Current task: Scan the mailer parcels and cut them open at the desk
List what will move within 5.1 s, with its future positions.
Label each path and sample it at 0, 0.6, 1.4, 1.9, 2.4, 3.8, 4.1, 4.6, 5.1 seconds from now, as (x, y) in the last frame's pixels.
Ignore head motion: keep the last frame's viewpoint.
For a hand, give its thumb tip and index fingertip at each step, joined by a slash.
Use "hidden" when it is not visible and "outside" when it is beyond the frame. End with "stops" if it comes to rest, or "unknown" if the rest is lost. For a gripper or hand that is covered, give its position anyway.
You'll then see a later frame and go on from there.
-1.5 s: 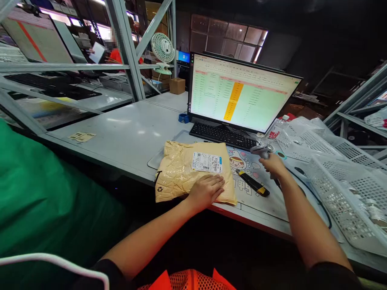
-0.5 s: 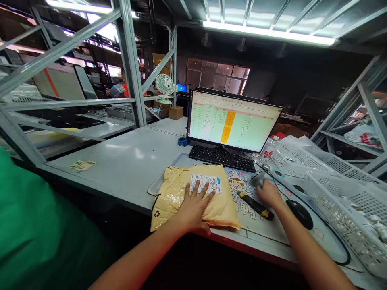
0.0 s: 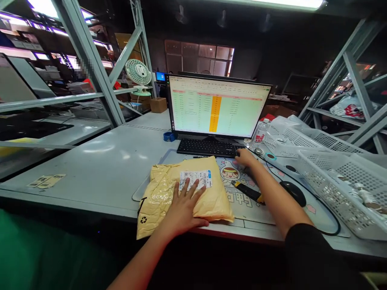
yellow plastic mailer: (183, 193) (185, 194) (176, 159) (175, 166) (180, 181) (187, 220) (188, 219) (194, 212) (194, 217)
black and yellow utility knife: (248, 192) (248, 192) (245, 190) hidden (237, 197) (249, 208) stops
left hand: (207, 223)/(205, 187) (208, 223)/(205, 188) (160, 154)/(165, 149) (144, 152)/(151, 152) (152, 170)/(161, 170) (192, 201)/(188, 210) (197, 196)/(190, 206) (211, 224)/(197, 241) (194, 240)/(188, 244)
right hand: (238, 155)/(238, 150) (231, 157)/(230, 151) (248, 189)/(246, 178) (205, 177)/(198, 159) (243, 194)/(237, 182) (189, 198)/(187, 176) (187, 178)/(187, 173) (198, 160)/(197, 158) (198, 158)/(193, 154)

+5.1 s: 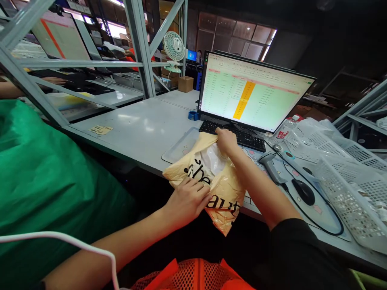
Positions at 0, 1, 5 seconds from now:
yellow plastic mailer: (210, 182) (209, 195) (163, 150)
left hand: (212, 194)/(205, 196) (203, 182)/(190, 186) (192, 144)/(194, 143)
right hand: (220, 136)/(216, 133) (192, 153)/(200, 149) (265, 167)/(271, 165)

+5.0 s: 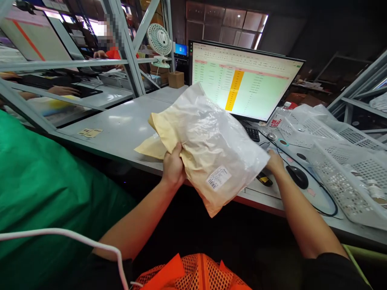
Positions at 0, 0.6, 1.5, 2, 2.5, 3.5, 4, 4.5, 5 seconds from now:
gray barcode scanner: (265, 148) (254, 173) (219, 163) (278, 151) (296, 147) (255, 156) (269, 148) (273, 155) (273, 155)
translucent bag with pale yellow garment: (207, 147) (201, 156) (71, 9) hidden hidden hidden hidden hidden hidden
translucent bag with pale yellow garment: hidden hidden (189, 155) (219, 161) (204, 142) (208, 166) (206, 163) (196, 154) (195, 153)
left hand: (180, 139)/(182, 137) (175, 149)/(170, 145) (132, 102)/(125, 112) (229, 195)/(238, 197) (162, 104)/(158, 101) (184, 149)/(179, 134) (187, 169)/(201, 159) (200, 176)/(199, 153) (184, 167)/(199, 154)
right hand: (259, 157)/(266, 154) (264, 185)/(263, 185) (222, 172)/(220, 168) (272, 159)/(275, 161) (285, 151)/(288, 153) (261, 170)/(260, 167) (267, 156)/(273, 150) (251, 140)/(256, 135) (236, 139)/(237, 133)

